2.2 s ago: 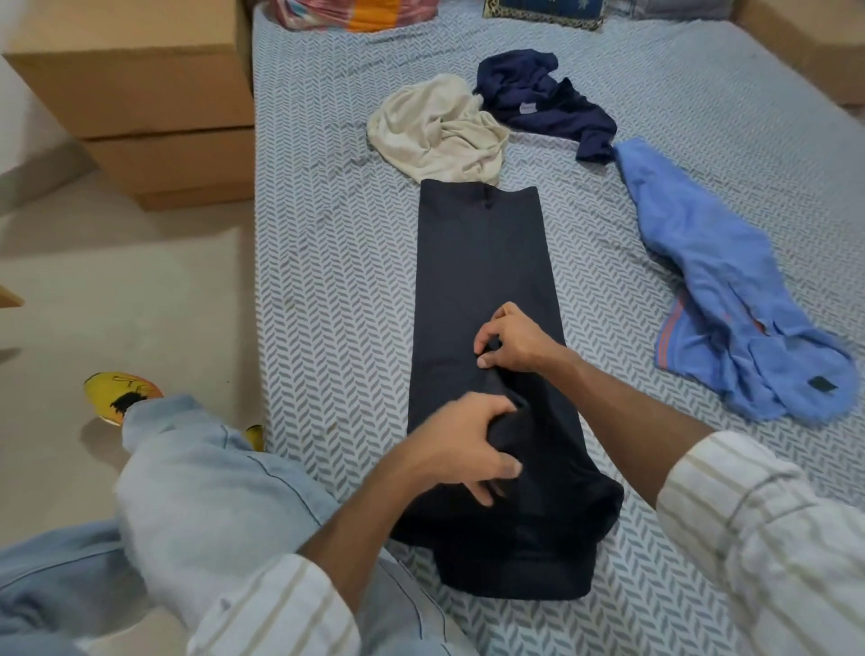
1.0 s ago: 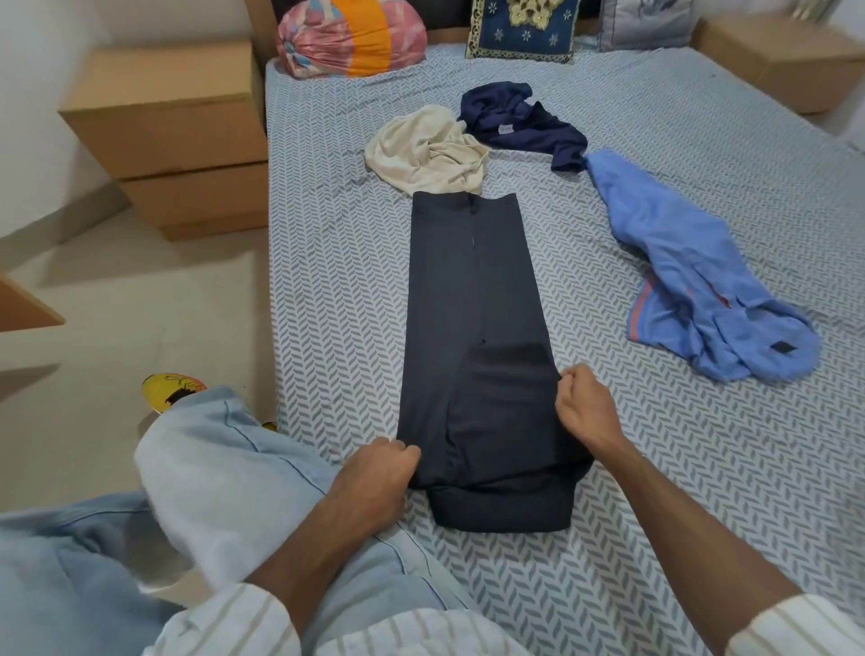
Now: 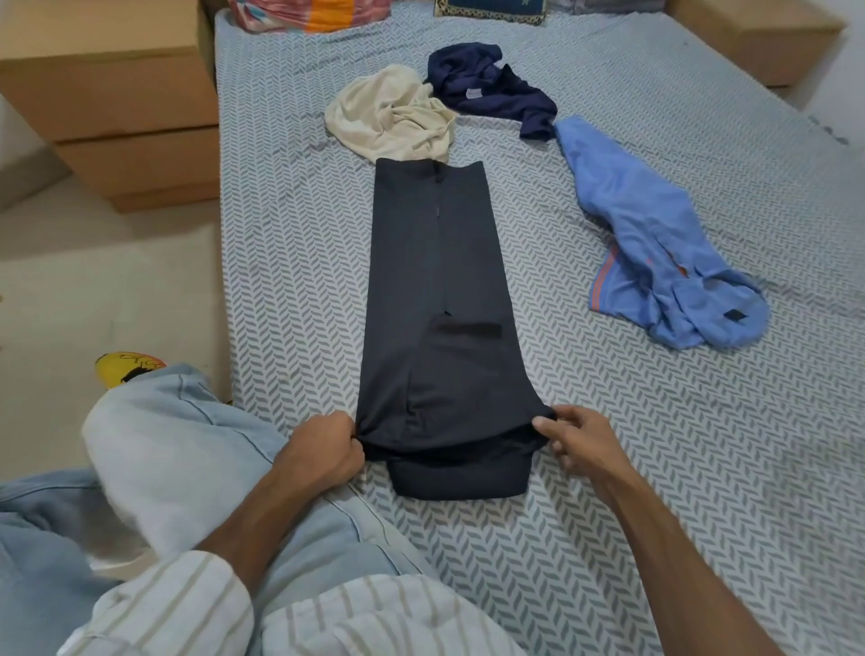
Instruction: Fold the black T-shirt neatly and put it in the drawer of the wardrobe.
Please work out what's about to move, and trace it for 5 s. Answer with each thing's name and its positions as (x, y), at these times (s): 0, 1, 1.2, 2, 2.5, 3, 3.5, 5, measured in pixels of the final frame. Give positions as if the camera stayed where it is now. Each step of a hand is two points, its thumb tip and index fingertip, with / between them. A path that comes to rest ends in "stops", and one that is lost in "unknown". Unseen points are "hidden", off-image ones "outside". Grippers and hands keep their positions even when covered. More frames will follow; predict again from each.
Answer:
black polo T-shirt: (443, 334) (445, 333) (443, 330) (444, 327) (446, 326) (445, 322) (443, 322) (436, 285)
left hand: (347, 437)/(342, 448) (419, 446)/(433, 406) (501, 444)/(502, 411) (476, 444)/(500, 423) (486, 442)/(495, 426) (431, 350)/(420, 330) (416, 325)/(403, 308) (377, 152)/(370, 147)
right hand: (540, 426)/(542, 421) (537, 441)/(541, 416) (525, 435)/(538, 433) (558, 466)/(546, 443) (542, 453)/(534, 439) (489, 346)/(496, 336) (487, 285)/(496, 288) (481, 154)/(482, 140)

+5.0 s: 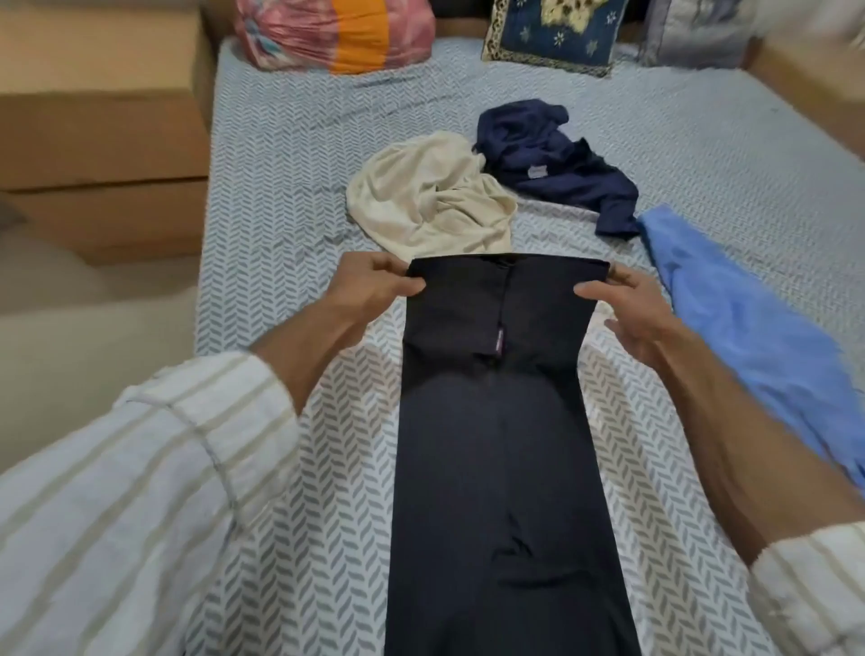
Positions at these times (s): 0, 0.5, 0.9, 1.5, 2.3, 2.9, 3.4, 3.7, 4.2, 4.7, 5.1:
black polo T-shirt: (503, 507) (516, 594) (513, 589) (509, 585) (527, 644) outside outside outside outside stops
left hand: (423, 288)/(413, 280) (394, 495)/(416, 483) (416, 386)/(402, 410) (421, 380)/(395, 368) (440, 432)/(441, 405) outside outside (402, 642)/outside (405, 585)/(389, 601) outside/(491, 644) outside/(376, 636)
right hand: (572, 294)/(577, 279) (597, 527)/(590, 504) (570, 398)/(584, 421) (561, 382)/(575, 384) (616, 410)/(628, 408) outside outside (632, 649)/outside (613, 584)/(640, 615) outside/(557, 640) outside/(639, 652)

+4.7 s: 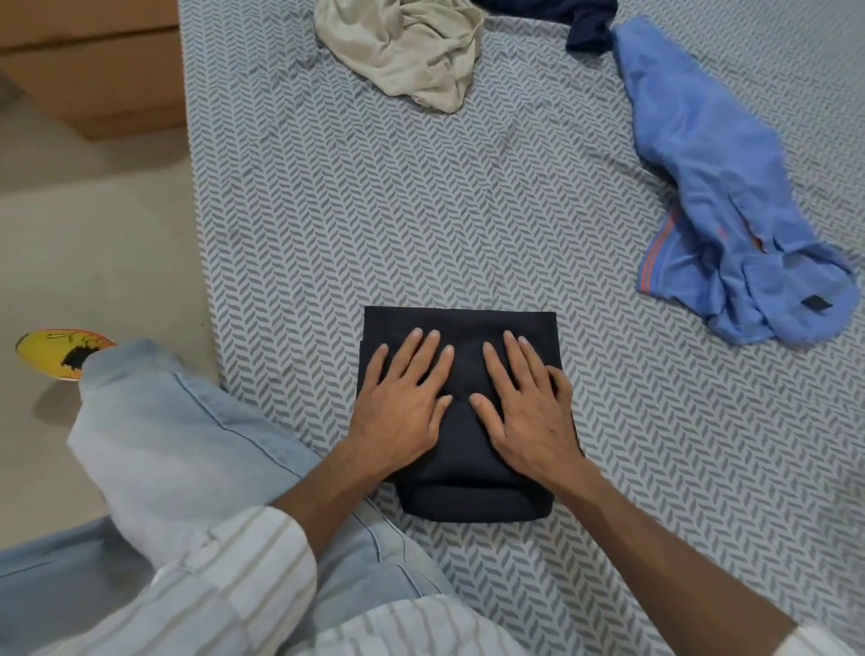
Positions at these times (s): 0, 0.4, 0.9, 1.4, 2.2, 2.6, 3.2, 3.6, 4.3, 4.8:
black polo T-shirt: (462, 410) (465, 410) (462, 377) (409, 235) (409, 364) (408, 362) (408, 362) (408, 360) (175, 275) outside
left hand: (445, 395)/(443, 352) (390, 364)/(358, 345) (395, 353)/(392, 329) (314, 289)/(318, 233) (317, 463)/(317, 454) (379, 339)/(384, 321) (335, 328)/(311, 341) (329, 327)/(346, 326) (4, 325)/outside outside
right hand: (477, 395)/(492, 346) (520, 373)/(555, 359) (515, 367)/(515, 330) (483, 277)/(486, 228) (495, 451)/(493, 455) (437, 331)/(426, 319) (465, 332)/(481, 333) (468, 319)/(456, 310) (264, 234)/(244, 148) outside

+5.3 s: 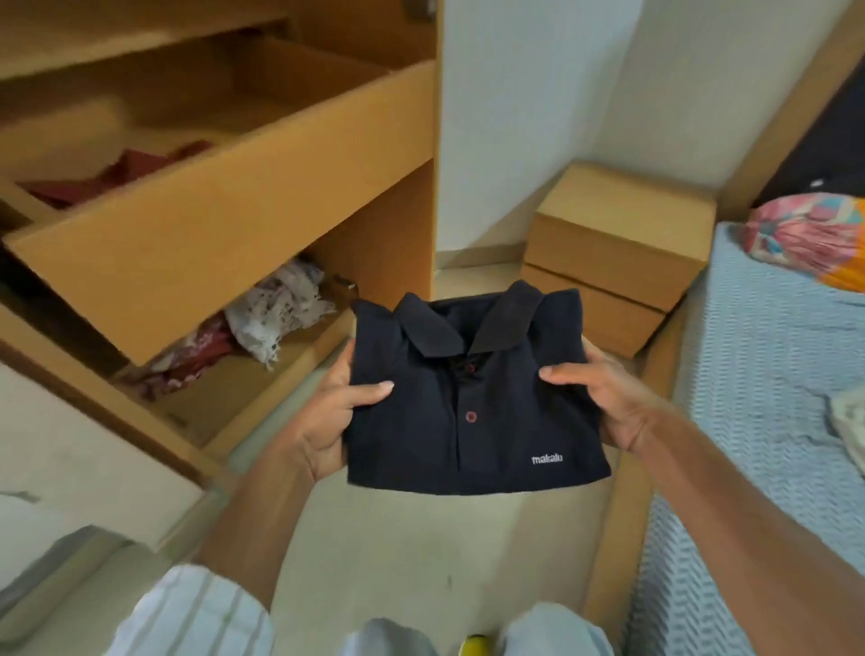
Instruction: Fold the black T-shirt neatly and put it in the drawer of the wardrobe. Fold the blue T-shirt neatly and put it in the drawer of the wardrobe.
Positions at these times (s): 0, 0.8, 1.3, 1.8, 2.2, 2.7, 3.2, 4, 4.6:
black polo T-shirt: (472, 395) (336, 141) (205, 93) (169, 192) (185, 216) (193, 221) (200, 230) (211, 213) (211, 213)
left hand: (396, 389)/(392, 331) (114, 17)/outside (48, 8)/outside (81, 151)/outside (94, 193)/(94, 210) (100, 195)/(96, 211) (105, 193)/(46, 188) (174, 94)/(185, 86) (718, 371)/(726, 362)
right hand: (536, 382)/(527, 331) outside outside (228, 134)/(210, 136) (278, 165)/(251, 169) (292, 171)/(276, 174) (294, 176)/(277, 173) (376, 134)/(382, 129) outside

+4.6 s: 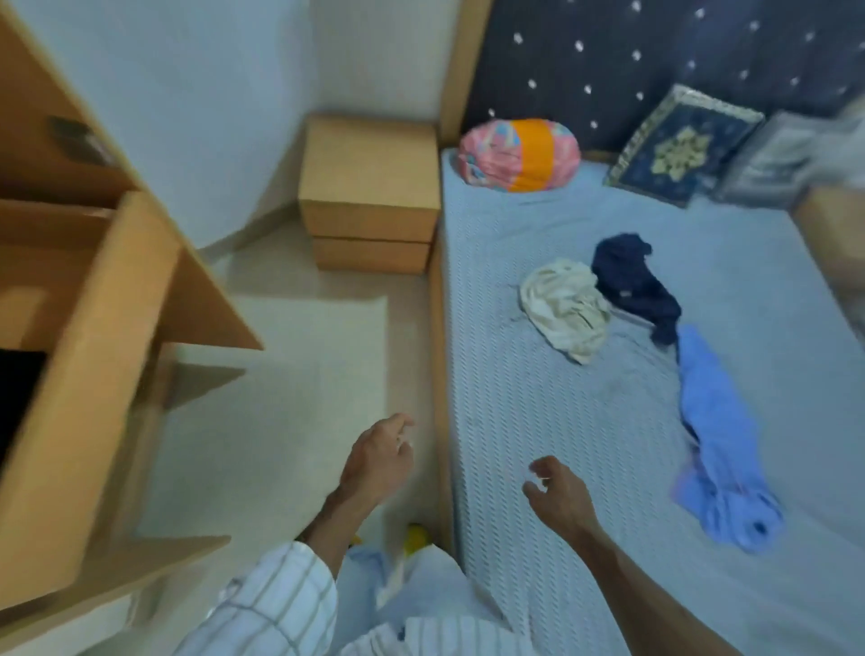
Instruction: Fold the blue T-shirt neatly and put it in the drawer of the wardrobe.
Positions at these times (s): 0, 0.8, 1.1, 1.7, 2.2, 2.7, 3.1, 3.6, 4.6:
light blue polo T-shirt: (720, 440) (720, 440) (720, 440) (720, 440) (713, 456) (652, 462) (577, 447) (584, 426) (619, 421)
left hand: (405, 444)/(412, 425) (512, 540)/(522, 506) (529, 532)/(529, 515) (608, 561)/(605, 542) (641, 565)/(637, 535) (628, 508)/(637, 505) (646, 452)/(648, 454) (607, 468)/(594, 466) (693, 462)/(683, 477)
right hand: (523, 487)/(530, 471) (554, 569)/(591, 535) (549, 564)/(591, 529) (689, 540)/(694, 525) (696, 529)/(695, 541) (664, 496)/(668, 509) (635, 470)/(646, 433) (714, 453)/(704, 443) (792, 556)/(760, 485)

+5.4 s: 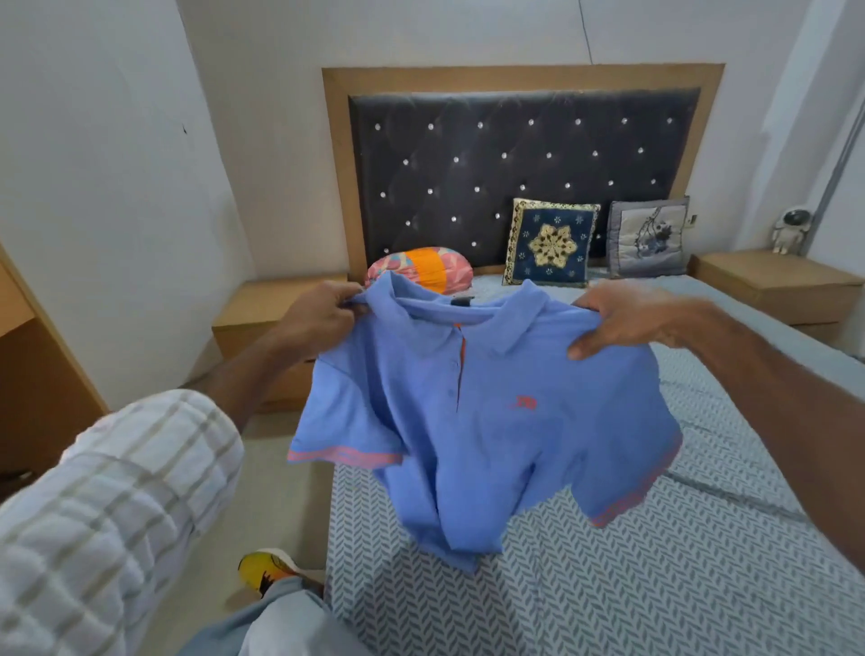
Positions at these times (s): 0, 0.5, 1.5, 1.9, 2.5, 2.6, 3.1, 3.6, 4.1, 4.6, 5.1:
light blue polo T-shirt: (480, 406) (483, 431) (495, 242) (495, 398) (522, 551) (523, 554) (511, 555) (507, 550) (512, 541) (520, 533) (519, 530)
left hand: (352, 316)/(374, 317) (363, 374)/(359, 383) (395, 214)/(411, 212) (402, 438)/(412, 444) outside/(421, 655) outside outside outside outside outside outside
right hand: (565, 363)/(569, 347) (614, 373)/(607, 373) (614, 210)/(596, 190) (625, 439)/(612, 440) outside outside outside outside outside outside (721, 596)/(722, 598)

